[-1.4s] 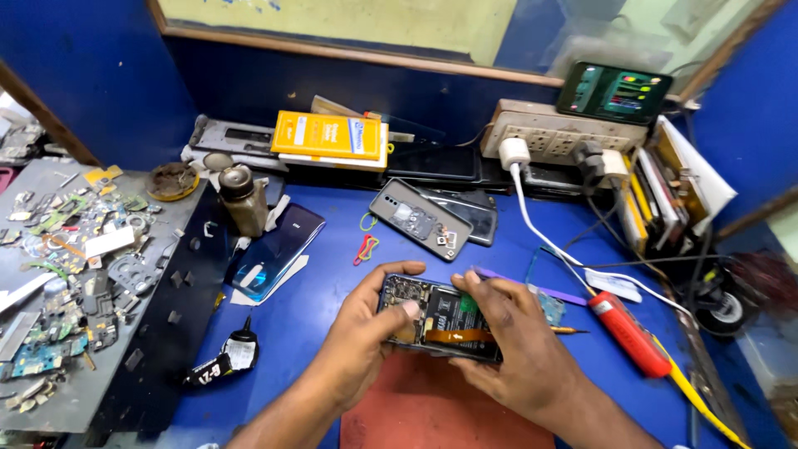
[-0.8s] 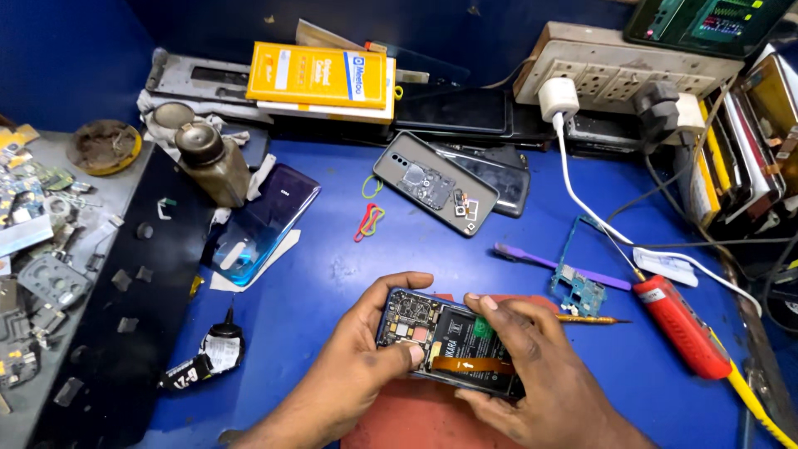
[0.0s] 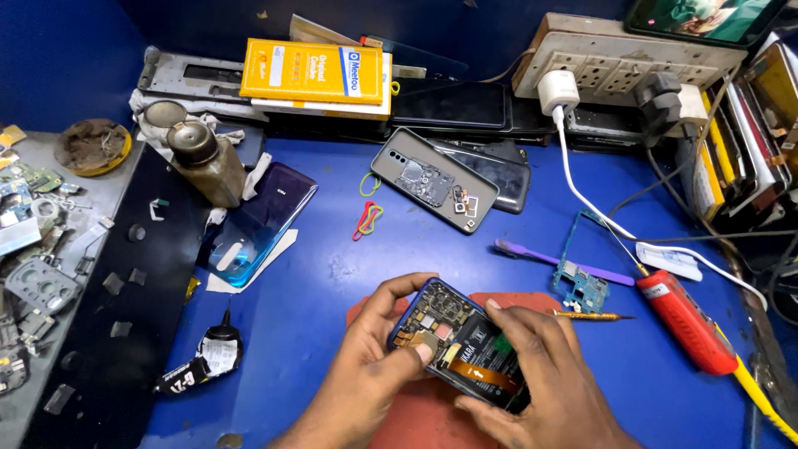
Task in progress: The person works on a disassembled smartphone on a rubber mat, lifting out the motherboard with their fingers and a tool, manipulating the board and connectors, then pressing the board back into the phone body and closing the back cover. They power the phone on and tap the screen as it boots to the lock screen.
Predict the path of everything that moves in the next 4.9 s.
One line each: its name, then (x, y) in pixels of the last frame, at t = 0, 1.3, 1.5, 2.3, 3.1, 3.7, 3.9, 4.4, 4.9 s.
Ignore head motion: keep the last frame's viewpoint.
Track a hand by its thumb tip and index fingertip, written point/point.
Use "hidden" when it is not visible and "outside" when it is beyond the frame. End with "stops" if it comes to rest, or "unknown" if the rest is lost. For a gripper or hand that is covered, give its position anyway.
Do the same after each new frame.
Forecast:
opened blue-framed POCO smartphone: (461, 347) (454, 369) (454, 373) (453, 375) (453, 375) (455, 373) (455, 371) (451, 392) (458, 365)
left hand: (429, 347)/(431, 283) (415, 335)/(431, 308) (409, 331)/(428, 313) (411, 333)/(428, 322) (412, 334)/(427, 321) (418, 341)/(435, 314) (418, 344)/(435, 313) (422, 343)/(434, 343) (404, 316)/(417, 316)
right hand: (470, 409)/(499, 307) (472, 401)/(469, 313) (473, 403)/(468, 318) (470, 408)/(467, 321) (473, 409)/(466, 323) (480, 406)/(467, 321) (481, 403)/(467, 319) (480, 427)/(459, 344) (472, 420)/(472, 322)

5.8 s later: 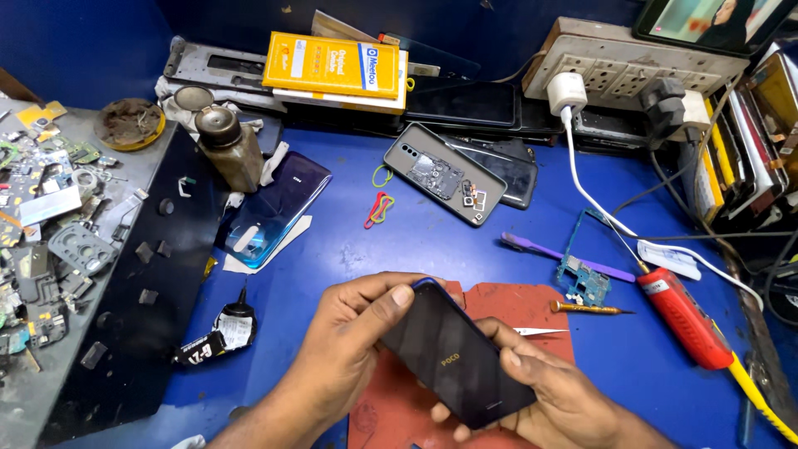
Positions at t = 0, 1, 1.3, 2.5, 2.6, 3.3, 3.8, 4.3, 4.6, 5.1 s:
opened blue-framed POCO smartphone: (454, 353) (451, 353) (448, 355) (447, 360) (447, 360) (448, 361) (450, 364) (428, 324) (423, 338) (463, 417)
left hand: (404, 294)/(434, 293) (404, 294)/(429, 289) (400, 299)/(425, 294) (401, 295)/(420, 294) (402, 297)/(420, 295) (403, 295)/(422, 293) (405, 295)/(424, 296) (545, 397)/(583, 395) (565, 427)/(618, 407) (543, 394)/(570, 305)
right hand: (511, 349)/(455, 343) (507, 343)/(450, 335) (506, 350)/(453, 340) (503, 349)/(448, 345) (502, 351)/(447, 345) (502, 351)/(434, 342) (505, 353)/(431, 334) (508, 338)/(443, 314) (494, 392)/(446, 337) (453, 447)/(435, 369)

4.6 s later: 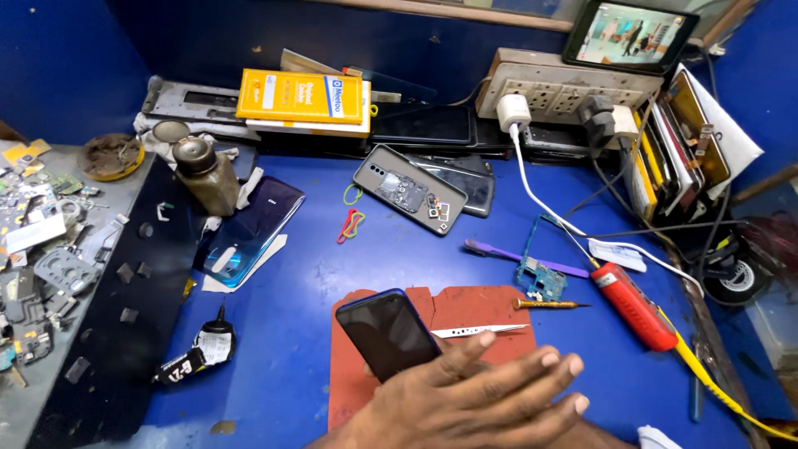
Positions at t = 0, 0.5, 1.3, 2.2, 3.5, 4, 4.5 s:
opened blue-framed POCO smartphone: (397, 345) (439, 418) (444, 348) (469, 328) (522, 276) (511, 279) (499, 285)
left hand: (530, 417)/(572, 391) (502, 383)/(519, 299) (344, 268)/(335, 209) (439, 354)/(449, 344) (416, 393)/(408, 310) (464, 434)/(471, 356) (382, 376)/(366, 300)
right hand: (463, 390)/(419, 344) (429, 447)/(411, 376) (502, 329)/(419, 326) (532, 312)/(447, 307) (586, 272)/(505, 245) (569, 273)/(493, 252) (555, 279)/(485, 264)

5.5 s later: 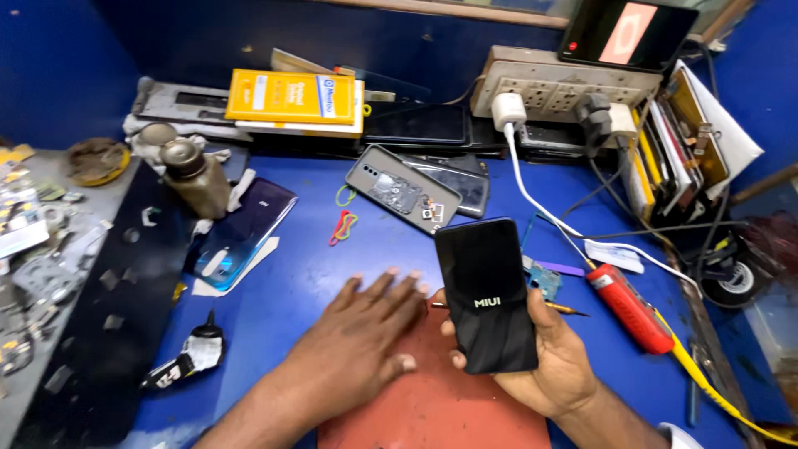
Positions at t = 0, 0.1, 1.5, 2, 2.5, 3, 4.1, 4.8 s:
opened blue-framed POCO smartphone: (486, 296) (485, 297) (434, 332) stops
metal tweezers: (441, 306) (513, 314) stops
left hand: (413, 357)/(420, 284) (388, 334)/(397, 269) (355, 291)/(400, 284) (400, 346)/(410, 290) (399, 345)/(411, 293) (398, 342)/(408, 292) (398, 338)/(404, 284) (398, 337)/(405, 283)
right hand: (542, 289)/(471, 278) (542, 290)/(469, 279) (444, 387)/(419, 324) (442, 385)/(441, 306) (442, 385)/(440, 313) (441, 389)/(441, 314) (438, 389)/(446, 310) (442, 391)/(434, 332)

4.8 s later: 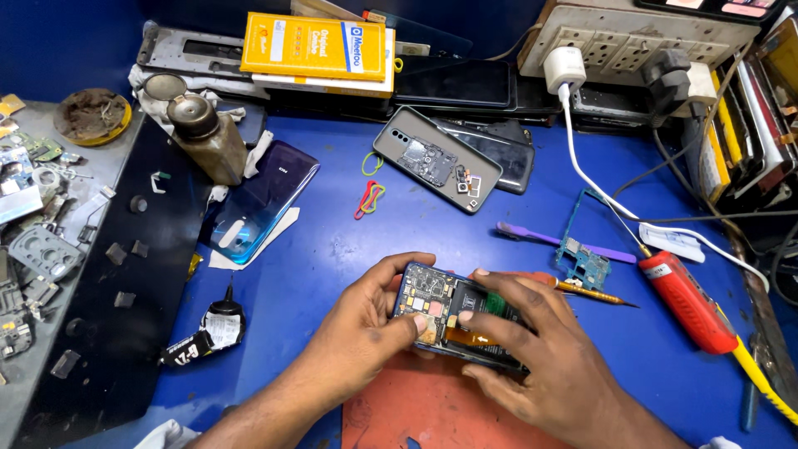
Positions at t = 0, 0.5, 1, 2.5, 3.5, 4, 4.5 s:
left hand: (427, 318)/(435, 260) (431, 321)/(436, 260) (432, 326)/(428, 261) (442, 320)/(428, 262) (436, 338)/(430, 251) (432, 339)/(432, 252) (427, 336)/(433, 254)
right hand: (471, 375)/(468, 315) (471, 379)/(455, 329) (475, 382)/(455, 334) (482, 379)/(454, 334) (476, 386)/(469, 344) stops

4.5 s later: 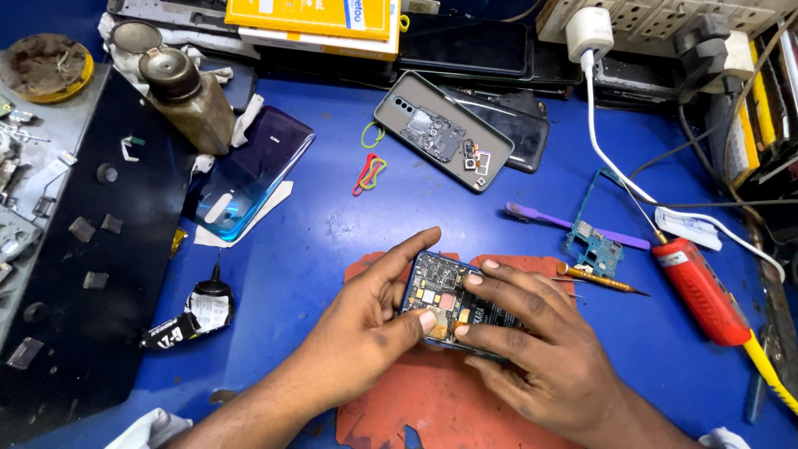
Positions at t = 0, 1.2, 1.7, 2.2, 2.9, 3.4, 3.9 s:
right hand: (470, 365)/(466, 333) (471, 367)/(450, 331) (470, 364)/(451, 332) (475, 368)/(463, 315) (472, 369)/(452, 319) (473, 367)/(456, 316) (472, 368)/(461, 317)

